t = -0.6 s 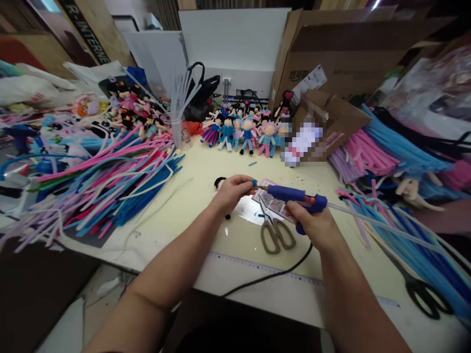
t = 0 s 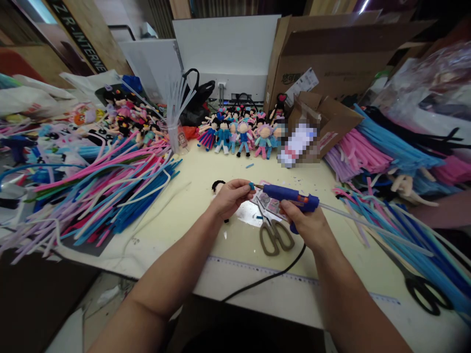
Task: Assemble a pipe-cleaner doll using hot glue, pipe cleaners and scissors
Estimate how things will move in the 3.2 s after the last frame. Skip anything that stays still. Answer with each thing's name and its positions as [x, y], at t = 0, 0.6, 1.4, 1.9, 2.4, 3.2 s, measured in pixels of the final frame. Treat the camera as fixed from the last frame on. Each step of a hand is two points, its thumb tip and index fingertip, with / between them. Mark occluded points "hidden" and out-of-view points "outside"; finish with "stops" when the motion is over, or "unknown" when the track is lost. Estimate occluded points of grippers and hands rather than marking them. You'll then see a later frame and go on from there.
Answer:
blue hot glue gun: [294, 199] [295, 200] [293, 200] [292, 200] [303, 196] [330, 219]
right hand: [281, 201]/[276, 202] [281, 202]/[280, 210] [279, 202]/[277, 206] [279, 203]/[277, 205] [289, 199]/[287, 206] [325, 227]/[331, 235]

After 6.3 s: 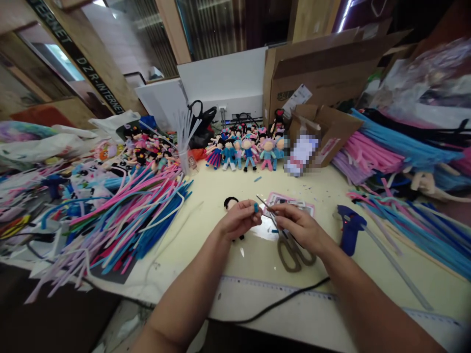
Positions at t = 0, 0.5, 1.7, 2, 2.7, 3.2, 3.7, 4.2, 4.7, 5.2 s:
black-handled scissors: [278, 222] [276, 221] [278, 233] [278, 234] [280, 226] stops
left hand: [258, 208]/[257, 213] [255, 205]/[253, 207] [253, 203]/[250, 204] [252, 202]/[250, 203] [259, 210]/[257, 216] [258, 211]/[258, 215] [257, 212]/[257, 214] stops
right hand: [275, 218]/[268, 211] [273, 223]/[264, 207] [269, 227]/[260, 209] [271, 229]/[260, 211] [275, 224]/[264, 209] stops

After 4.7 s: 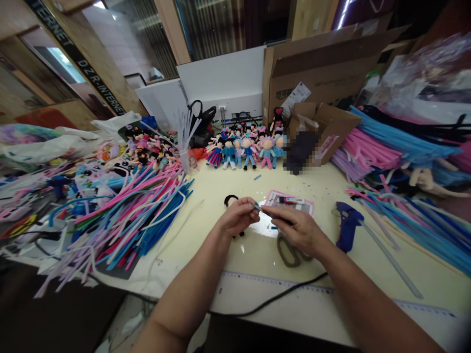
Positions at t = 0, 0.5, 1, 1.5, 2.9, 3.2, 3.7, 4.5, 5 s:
small blue pipe-cleaner piece: [257, 207] [256, 205] [256, 204] [256, 205] [256, 205] [256, 205] [254, 199] [270, 210] [264, 220]
black-handled scissors: [278, 223] [279, 221] [280, 221] [280, 222] [278, 220] [278, 220] [284, 211] hidden hidden
left hand: [255, 206]/[254, 208] [257, 205]/[254, 207] [257, 205]/[253, 205] [257, 206]/[253, 205] [256, 206]/[253, 203] [256, 206]/[253, 204] [254, 200]/[250, 199] [271, 213]/[267, 195] [262, 204]/[258, 203]
right hand: [274, 221]/[261, 207] [274, 219]/[261, 207] [275, 220]/[261, 206] [274, 220]/[261, 207] [274, 220]/[261, 207] [274, 220]/[260, 207] [282, 213]/[278, 199] [271, 212]/[273, 215] [266, 221]/[268, 225]

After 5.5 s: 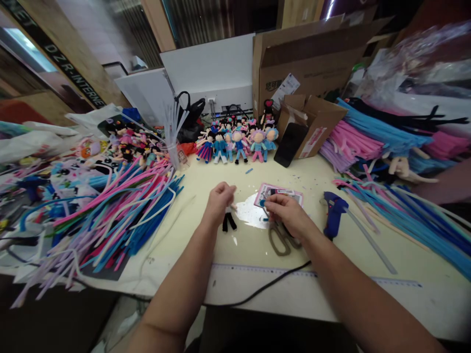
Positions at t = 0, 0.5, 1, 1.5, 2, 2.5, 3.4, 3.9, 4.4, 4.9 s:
left hand: [237, 187]/[229, 196] [261, 205]/[262, 201] [248, 195]/[254, 192] [262, 207]/[263, 202] [264, 207]/[259, 205] [261, 207]/[261, 191] [233, 184]/[230, 192] [258, 201]/[260, 202] [261, 204]/[261, 200] [246, 193]/[249, 188]

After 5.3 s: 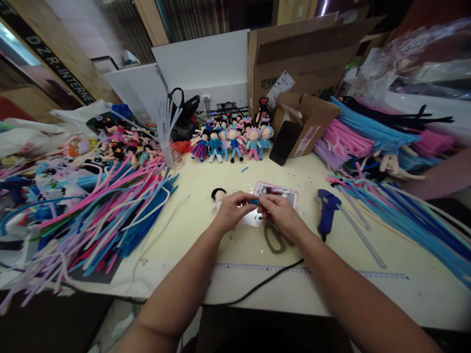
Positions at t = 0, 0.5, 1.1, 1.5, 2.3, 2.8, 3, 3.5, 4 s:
small blue pipe-cleaner piece: [256, 201] [256, 203] [256, 201] [253, 199] [242, 230] [241, 230] [239, 230] [241, 226] [243, 223]
black-haired doll with white shirt and black legs: [220, 206] [220, 206] [220, 206] [220, 206] [222, 210] [220, 208] [219, 213] [219, 218] [219, 218]
left hand: [256, 207]/[258, 199] [257, 206]/[259, 201] [254, 203]/[256, 201] [252, 201]/[253, 197] [217, 207]/[211, 208] [222, 208]/[214, 201] [223, 212]/[215, 208] [225, 219]/[215, 205] [226, 219]/[214, 202]
right hand: [258, 199]/[259, 208] [257, 202]/[261, 208] [257, 201]/[258, 206] [259, 202]/[264, 196] [248, 227]/[242, 221] [245, 228]/[240, 222] [244, 233]/[240, 229] [242, 231]/[241, 227] [244, 227]/[239, 224]

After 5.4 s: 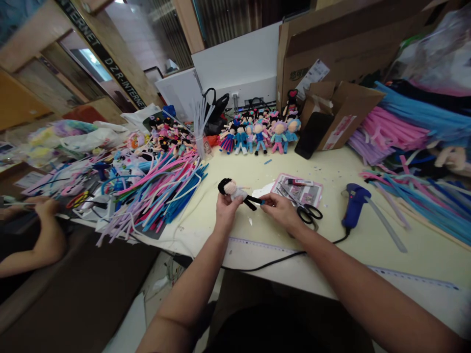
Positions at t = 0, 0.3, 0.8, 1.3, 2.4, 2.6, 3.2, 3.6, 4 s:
black-haired doll with white shirt and black legs: [238, 194] [234, 193] [241, 197] [248, 199] [264, 183] [270, 178] [252, 195] [243, 194] [237, 194]
left hand: [244, 196]/[233, 184] [239, 195]/[229, 183] [244, 199]/[239, 187] [236, 193]/[241, 202] [240, 192]/[236, 202] [209, 199]/[201, 204] [256, 204]/[256, 195] [251, 199]/[250, 192] [243, 200]/[242, 195]
right hand: [263, 206]/[259, 200] [264, 206]/[260, 201] [263, 202]/[258, 198] [260, 207]/[258, 206] [271, 194]/[269, 193] [276, 188]/[276, 187] [261, 202]/[260, 204] [259, 221]/[251, 208] [251, 223]/[247, 219]

